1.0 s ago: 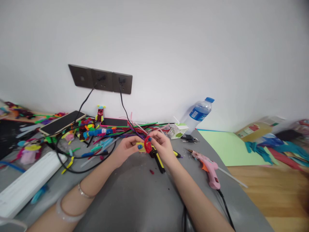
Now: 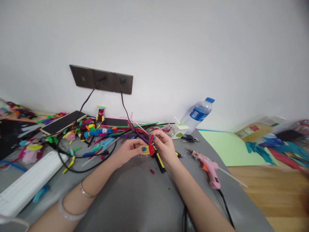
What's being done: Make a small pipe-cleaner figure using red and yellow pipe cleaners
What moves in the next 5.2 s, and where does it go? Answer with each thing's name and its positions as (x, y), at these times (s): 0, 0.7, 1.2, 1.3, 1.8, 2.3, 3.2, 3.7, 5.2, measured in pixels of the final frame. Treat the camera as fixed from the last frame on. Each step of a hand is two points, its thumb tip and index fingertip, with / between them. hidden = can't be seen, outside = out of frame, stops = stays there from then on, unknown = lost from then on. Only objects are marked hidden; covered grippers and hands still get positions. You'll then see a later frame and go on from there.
red and yellow pipe-cleaner figure: (149, 148) (146, 141) (140, 136) (141, 136) (142, 139) (143, 140) (141, 143) (143, 143) (145, 141)
left hand: (148, 148)/(148, 150) (144, 143)/(144, 141) (140, 137)/(136, 137) (140, 138)/(136, 138) (138, 141)/(139, 144) (138, 141)/(143, 140) (140, 144)/(143, 142) (142, 143)/(139, 138) (143, 147)/(144, 143)
right hand: (152, 136)/(152, 136) (149, 136)/(150, 138) (144, 143)/(146, 143) (143, 144)/(145, 144) (143, 142)/(145, 144) (144, 142)/(144, 139) (142, 142)/(143, 141) (145, 143)/(145, 144) (147, 145)/(144, 142)

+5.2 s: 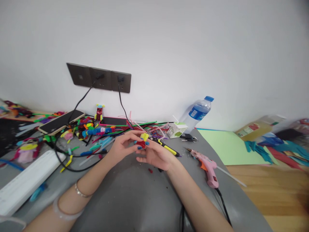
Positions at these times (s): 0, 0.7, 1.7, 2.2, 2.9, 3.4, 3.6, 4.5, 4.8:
red and yellow pipe-cleaner figure: (143, 140) (143, 139) (142, 140) (140, 138) (142, 142) (142, 141) (142, 142) (139, 135) (138, 135)
left hand: (140, 146)/(141, 142) (139, 142)/(140, 141) (139, 144)/(138, 142) (137, 139)/(137, 138) (141, 142)/(141, 139) (141, 141)/(140, 140) (141, 142)/(141, 140) (136, 135)/(133, 136) (133, 135)/(131, 135)
right hand: (145, 144)/(142, 141) (144, 141)/(141, 143) (142, 143)/(138, 144) (142, 142)/(140, 146) (147, 139)/(146, 142) (148, 140)/(147, 143) (148, 141)/(147, 144) (154, 137)/(151, 137) (191, 145)/(192, 151)

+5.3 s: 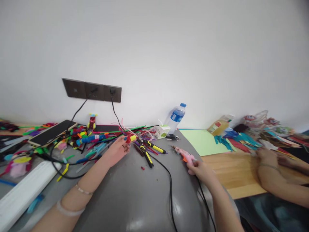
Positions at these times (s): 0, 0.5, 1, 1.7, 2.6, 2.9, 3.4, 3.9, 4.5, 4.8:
red and yellow pipe-cleaner figure: (131, 139) (130, 137) (125, 135) (127, 137) (126, 137) (126, 137) (126, 137) (126, 137) (129, 139) (129, 139)
pink hot glue gun: (188, 158) (198, 129) (159, 131) (150, 140) (148, 142) (148, 142) (148, 142) (149, 141) (194, 137) (194, 156)
left hand: (128, 139)/(126, 139) (125, 137)/(127, 137) (121, 134)/(123, 134) (121, 135)/(122, 135) (121, 136)/(122, 136) (121, 136)/(122, 136) (121, 136)/(122, 136) (120, 136)/(121, 136) (123, 139)/(124, 139) (123, 140)/(123, 139)
right hand: (186, 164)/(193, 170) (191, 139)/(189, 135) (158, 137)/(149, 142) (155, 145)/(141, 153) (153, 148)/(142, 155) (153, 148)/(143, 156) (153, 148)/(144, 156) (156, 147)/(146, 155) (199, 140)/(188, 144) (194, 157)/(190, 159)

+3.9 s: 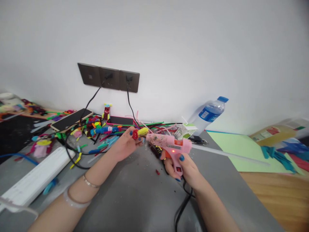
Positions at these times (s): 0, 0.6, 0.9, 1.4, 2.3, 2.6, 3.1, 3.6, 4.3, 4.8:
red and yellow pipe-cleaner figure: (140, 133) (144, 136) (144, 136) (144, 136) (141, 132) (142, 133) (142, 132) (142, 133) (146, 137) (148, 140)
pink hot glue gun: (172, 146) (246, 149) (233, 172) stops
black and yellow scissors: (157, 150) (157, 150) (157, 150) (157, 150) (161, 146) (165, 146) (181, 130) (196, 119) (172, 129) (169, 132)
left hand: (133, 132)/(134, 131) (136, 136)/(137, 135) (136, 136)/(136, 135) (137, 136)/(137, 134) (136, 132)/(135, 130) (136, 133)/(135, 131) (136, 132)/(135, 130) (136, 133)/(135, 132) (139, 137)/(139, 136) (142, 139)/(140, 139)
right hand: (180, 154)/(163, 160) (254, 154)/(229, 155) (232, 173)/(224, 173) unknown

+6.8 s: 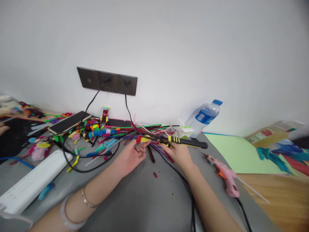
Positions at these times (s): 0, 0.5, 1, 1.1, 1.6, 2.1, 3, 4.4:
black and yellow scissors: (166, 139) (165, 141) (165, 142) (165, 143) (164, 142) (161, 140) (159, 139) (158, 139)
right hand: (159, 144)/(159, 142) (158, 144)/(159, 144) (156, 145)/(158, 145) (155, 145)/(157, 146) (155, 147)/(156, 144) (153, 147)/(154, 146) (153, 146)/(154, 149) (152, 147)/(153, 148)

